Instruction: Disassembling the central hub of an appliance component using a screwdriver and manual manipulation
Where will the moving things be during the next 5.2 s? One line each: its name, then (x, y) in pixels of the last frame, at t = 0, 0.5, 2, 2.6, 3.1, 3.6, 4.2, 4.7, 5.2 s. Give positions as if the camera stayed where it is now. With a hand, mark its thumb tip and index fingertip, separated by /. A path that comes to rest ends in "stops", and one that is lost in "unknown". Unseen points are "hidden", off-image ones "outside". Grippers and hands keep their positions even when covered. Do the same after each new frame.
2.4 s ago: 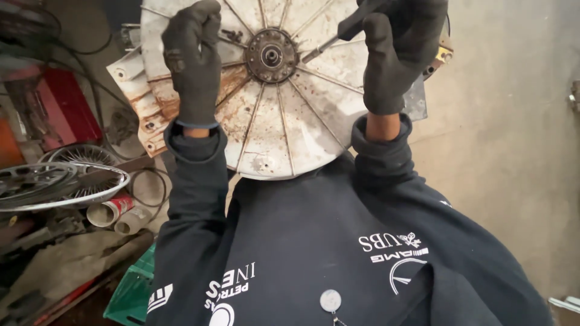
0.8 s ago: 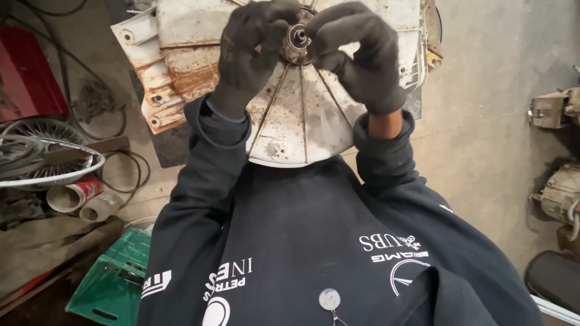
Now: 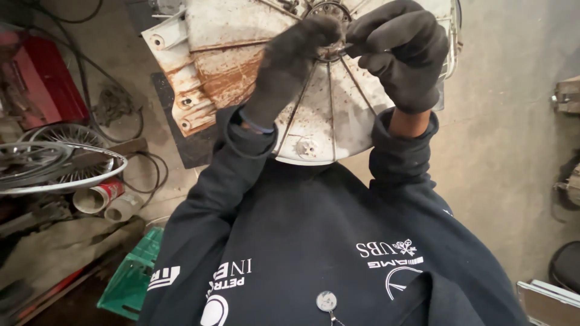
black-handled screwdriver: (353, 48) hidden (348, 25) (343, 33) (355, 28) (369, 24) hidden hidden hidden
left hand: (298, 36)/(327, 27) (287, 47)/(294, 35) (291, 43)/(295, 38) (296, 46)/(298, 38) (356, 46)/(365, 40) (347, 54)/(355, 50) (341, 53)/(346, 54) (340, 43)/(337, 51) (329, 57)/(336, 55)
right hand: (369, 66)/(376, 48) (392, 41)/(384, 55) (411, 6)/(405, 57) (402, 48)/(404, 65) (412, 6)/(370, 55) outside/(390, 27) outside/(372, 46) outside/(360, 17) outside/(374, 48)

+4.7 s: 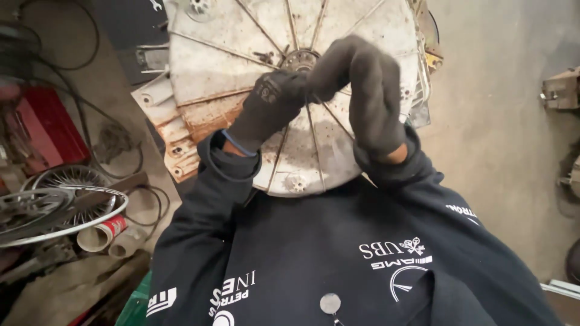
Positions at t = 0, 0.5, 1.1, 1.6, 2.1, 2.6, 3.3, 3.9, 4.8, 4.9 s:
black-handled screwdriver: hidden hidden hidden hidden (329, 99) (325, 100) (336, 99) (336, 89) (332, 84) (334, 81)
left hand: (312, 88)/(311, 95) (304, 100)/(310, 97) (308, 97)/(306, 86) (305, 102)/(298, 101) (314, 97)/(311, 100) (315, 95)/(312, 99) (306, 93)/(303, 95) (313, 93)/(309, 92) (316, 98)/(304, 95) (315, 99)/(304, 92)
right hand: (356, 56)/(317, 84) (312, 66)/(332, 112) (294, 58)/(306, 97) (320, 55)/(314, 90) (319, 116)/(330, 95) (343, 111)/(324, 103) (345, 111)/(327, 92) (325, 110)/(333, 64) (344, 99)/(322, 69) (333, 100)/(331, 63)

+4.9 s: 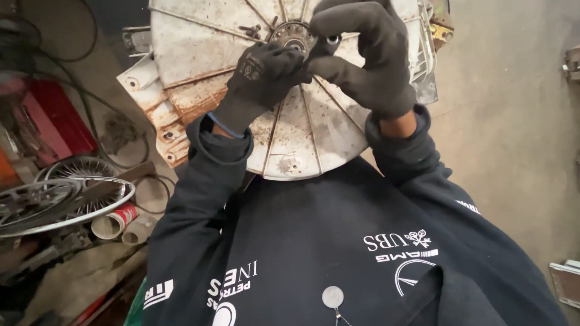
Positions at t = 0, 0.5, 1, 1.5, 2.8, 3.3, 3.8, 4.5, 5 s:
black-handled screwdriver: (322, 51) (318, 67) (325, 45) (330, 68) (320, 68) (328, 65) (332, 69) hidden hidden
left hand: (311, 77)/(300, 69) (316, 81)/(288, 82) (317, 73)/(300, 70) (305, 72)/(306, 71) (318, 71)/(310, 74) (316, 72)/(310, 63) (316, 75)/(309, 64) (314, 73)/(315, 65) (318, 69)/(306, 65)
right hand: (321, 71)/(318, 30) (344, 69)/(316, 71) (323, 67)/(317, 24) (330, 98)/(326, 58) (330, 88)/(319, 55) (325, 84)/(318, 52) (346, 74)/(326, 54) (348, 67)/(330, 53) (344, 79)/(331, 60)

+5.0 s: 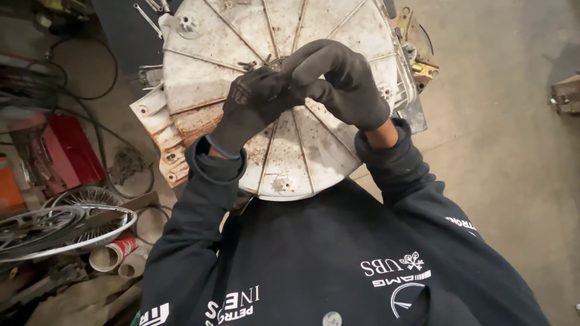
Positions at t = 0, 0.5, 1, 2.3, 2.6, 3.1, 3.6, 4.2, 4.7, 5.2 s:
black-handled screwdriver: hidden (304, 74) (304, 84) (303, 79) (301, 75) (295, 82) hidden hidden hidden (289, 86)
left hand: (300, 95)/(290, 92) (306, 88)/(287, 88) (297, 97)/(294, 87) (302, 94)/(289, 88) (304, 97)/(289, 91) (282, 89)/(280, 87) (234, 74)/(249, 73) (247, 76)/(256, 73) (286, 99)/(289, 81) (301, 97)/(295, 92)
right hand: (310, 94)/(300, 81) (312, 85)/(304, 61) (318, 64)/(300, 72) (302, 93)/(304, 63) (318, 76)/(302, 59) (301, 88)/(299, 68) (292, 89)/(293, 89) (306, 88)/(297, 80) (303, 87)/(299, 94) (303, 84)/(295, 80)

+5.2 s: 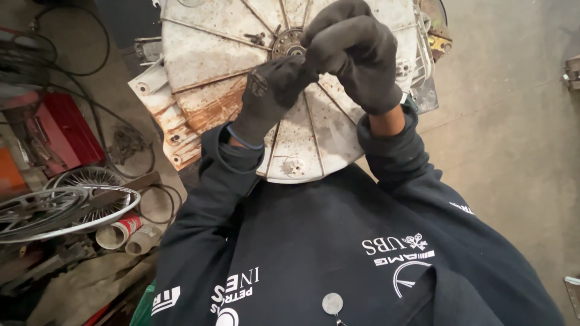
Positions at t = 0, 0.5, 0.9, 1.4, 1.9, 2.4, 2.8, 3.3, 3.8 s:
left hand: (315, 74)/(309, 68) (314, 73)/(308, 70) (318, 79)/(312, 72) (319, 73)/(309, 75) (321, 69)/(300, 78) (314, 72)/(302, 71) (318, 72)/(309, 72) (312, 76)/(304, 66) (311, 77)/(300, 70)
right hand: (328, 59)/(317, 55) (327, 55)/(320, 51) (345, 62)/(340, 65) (348, 56)/(332, 53) (328, 46)/(328, 49) (330, 56)/(329, 51) (332, 77)/(337, 51) (330, 68)/(335, 48) (324, 60)/(331, 47)

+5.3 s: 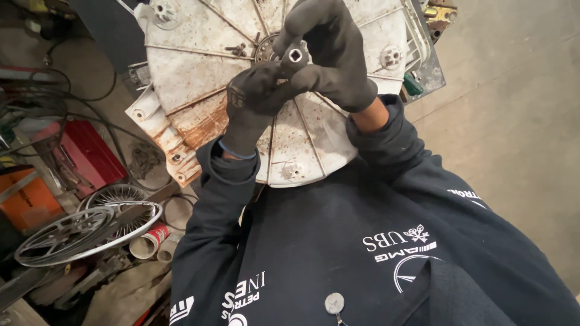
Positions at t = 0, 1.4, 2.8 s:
black-handled screwdriver: (293, 62) (373, 18) (357, 31)
bunch of small dark bolts: (236, 50) hidden (216, 20)
left hand: (302, 82)/(292, 72) (239, 71)/(238, 41) (222, 24)/(200, 13)
right hand: (296, 77)/(296, 30) outside outside

